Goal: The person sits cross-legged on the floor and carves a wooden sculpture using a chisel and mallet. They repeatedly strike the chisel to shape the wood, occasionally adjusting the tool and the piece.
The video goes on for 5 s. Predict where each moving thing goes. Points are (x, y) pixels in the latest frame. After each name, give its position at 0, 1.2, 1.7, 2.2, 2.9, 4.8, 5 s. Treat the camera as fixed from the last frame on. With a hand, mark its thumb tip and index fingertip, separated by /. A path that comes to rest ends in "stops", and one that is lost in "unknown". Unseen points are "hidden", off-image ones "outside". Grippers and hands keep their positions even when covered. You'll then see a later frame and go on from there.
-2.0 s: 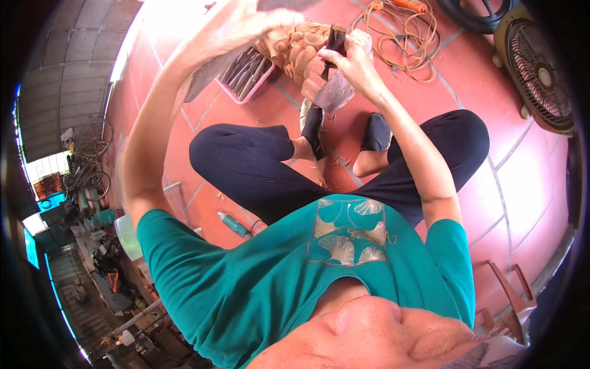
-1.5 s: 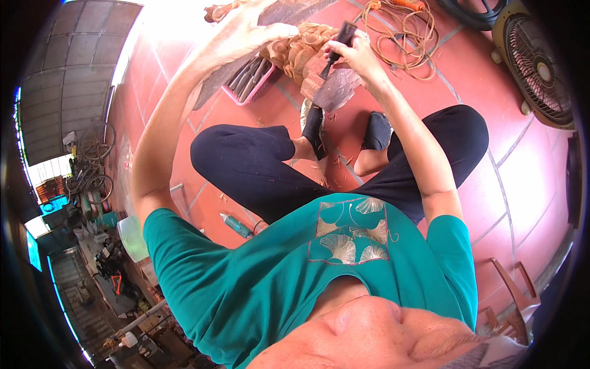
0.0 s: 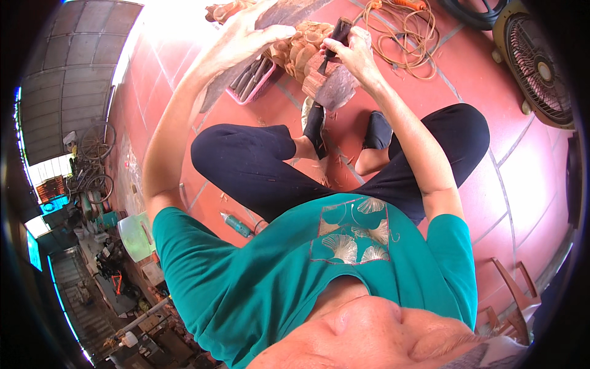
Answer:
long wooden mallet stick: (254, 39) (259, 45) (261, 41) (262, 38) (252, 35) (271, 44) (233, 39)
dark-handled chisel: (333, 46) (333, 44) (328, 46) (325, 46) (323, 48) (319, 52) (324, 46)
left hand: (294, 30)/(285, 3) (285, 37)/(273, 10) (289, 36)/(277, 9) (288, 32)/(277, 5) (289, 23)/outside (287, 52)/(283, 17) (280, 21)/outside
right hand: (324, 40)/(327, 40) (322, 38)/(326, 35) (318, 43)/(327, 38) (314, 46)/(326, 39) (312, 46)/(322, 38) (307, 49)/(318, 40) (314, 44)/(320, 39)

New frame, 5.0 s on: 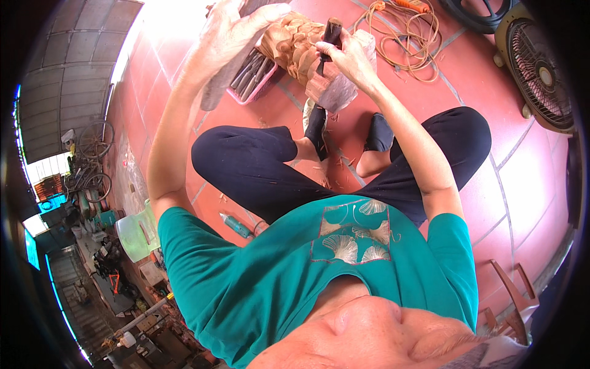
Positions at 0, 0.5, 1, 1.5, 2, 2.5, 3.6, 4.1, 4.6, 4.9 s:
long wooden mallet stick: (238, 39) (258, 42) (250, 48) (268, 45) (259, 46) (249, 95) (266, 124) (263, 122) stops
dark-handled chisel: (327, 47) (334, 46) (328, 44) (324, 45) (327, 44) (331, 36) (296, 67) (293, 72) stops
left hand: (287, 21)/outside (287, 29)/(280, 9) (269, 33)/(262, 13) (291, 43)/(282, 17) (286, 43)/(278, 19) (257, 89)/(260, 79) (276, 123)/(273, 115) (276, 123)/(270, 122) stops
right hand: (318, 45)/(324, 40) (329, 36)/(329, 40) (319, 37)/(322, 36) (316, 41)/(321, 36) (319, 36)/(320, 39) (326, 27)/(327, 27) (299, 79)/(296, 60) (300, 83)/(293, 66) stops

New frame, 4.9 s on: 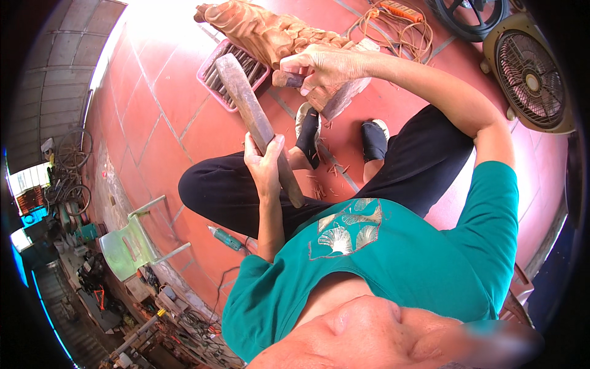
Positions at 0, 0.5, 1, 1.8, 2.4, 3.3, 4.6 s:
long wooden mallet stick: (261, 129) (252, 132) (248, 143) (274, 131) (258, 136) stops
dark-handled chisel: (297, 81) (296, 83) (296, 86) (296, 86) (287, 74) (293, 83) (288, 91)
left hand: (279, 136)/(268, 133) (275, 138)/(259, 131) (271, 147)/(254, 138) (294, 139)/(281, 133) (277, 140)/(267, 131) (282, 146)/(267, 132) (278, 141)/(267, 129)
right hand: (306, 94)/(298, 77) (305, 96)/(293, 80) (306, 98)/(293, 82) (307, 97)/(288, 83) (297, 88)/(288, 73) (302, 94)/(291, 79) (302, 100)/(283, 87)

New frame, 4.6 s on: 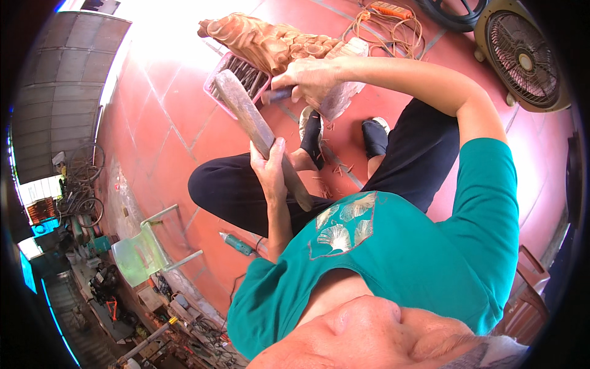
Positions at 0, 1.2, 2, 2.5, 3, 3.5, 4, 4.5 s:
long wooden mallet stick: (262, 137) (281, 132) (265, 138) (267, 136) (251, 143) (248, 149) (266, 141) (258, 146)
dark-handled chisel: (285, 93) (298, 88) (292, 106) (294, 83) (297, 88) (294, 91) (288, 102) (298, 91)
left hand: (278, 140)/(268, 130) (299, 140)/(287, 136) (282, 142)/(271, 132) (286, 142)/(273, 131) (275, 146)/(256, 133) (278, 146)/(261, 138) (282, 142)/(272, 134) (278, 149)/(262, 134)
right hand: (299, 101)/(280, 91) (302, 97)/(291, 87) (303, 107)/(289, 101) (300, 95)/(293, 81) (302, 96)/(294, 84) (305, 100)/(292, 88) (301, 105)/(283, 99) (304, 98)/(294, 90)

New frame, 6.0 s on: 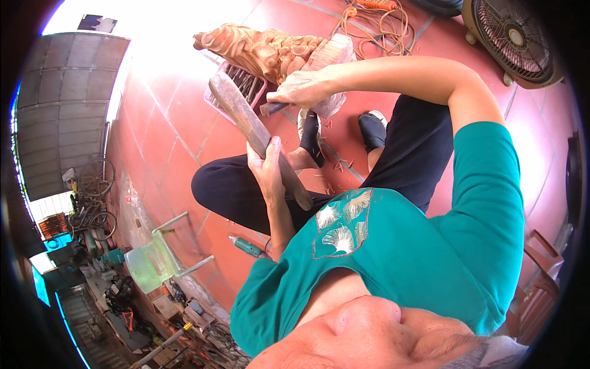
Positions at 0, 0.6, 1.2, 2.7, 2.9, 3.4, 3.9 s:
long wooden mallet stick: (259, 138) (260, 140) (224, 84) (233, 78) (241, 54) (255, 31) (266, 22)
dark-handled chisel: (279, 104) (294, 51) (313, 46) (311, 74) (307, 78) (287, 81) (294, 84)
left hand: (274, 137)/(264, 129) (274, 138)/(266, 129) (236, 81)/(236, 74) (248, 46)/(245, 45) (249, 52)/(247, 47) (268, 33)/(266, 25) (280, 19)/(276, 20)
right hand: (291, 106)/(278, 103) (287, 59)/(281, 45) (304, 45)/(307, 34) (316, 84)/(311, 76) (311, 91)/(304, 84) (299, 91)/(302, 85) (305, 92)/(303, 82)

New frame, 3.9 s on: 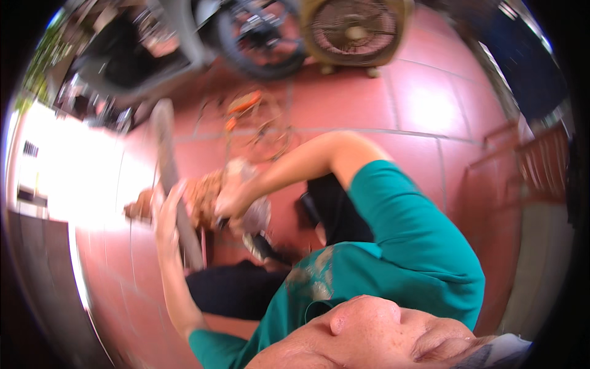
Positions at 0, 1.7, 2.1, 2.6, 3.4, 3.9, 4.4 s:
long wooden mallet stick: (173, 189) (193, 204) (194, 207) (187, 204) (172, 213) (167, 216) (192, 194)
dark-handled chisel: (223, 220) (239, 184) (233, 187) (230, 188) (229, 190) (228, 191) (233, 187)
left hand: (182, 182)/(179, 183) (210, 206)/(185, 188) (212, 208)/(189, 182) (205, 205)/(179, 178) (199, 193)/(175, 164) (192, 184)/(175, 161) (210, 191)/(188, 161)
right hand: (235, 221)/(228, 215) (236, 186)/(229, 172) (231, 190)/(222, 175) (228, 192)/(219, 178) (228, 196)/(221, 188) (226, 196)/(218, 188) (230, 193)/(226, 185)

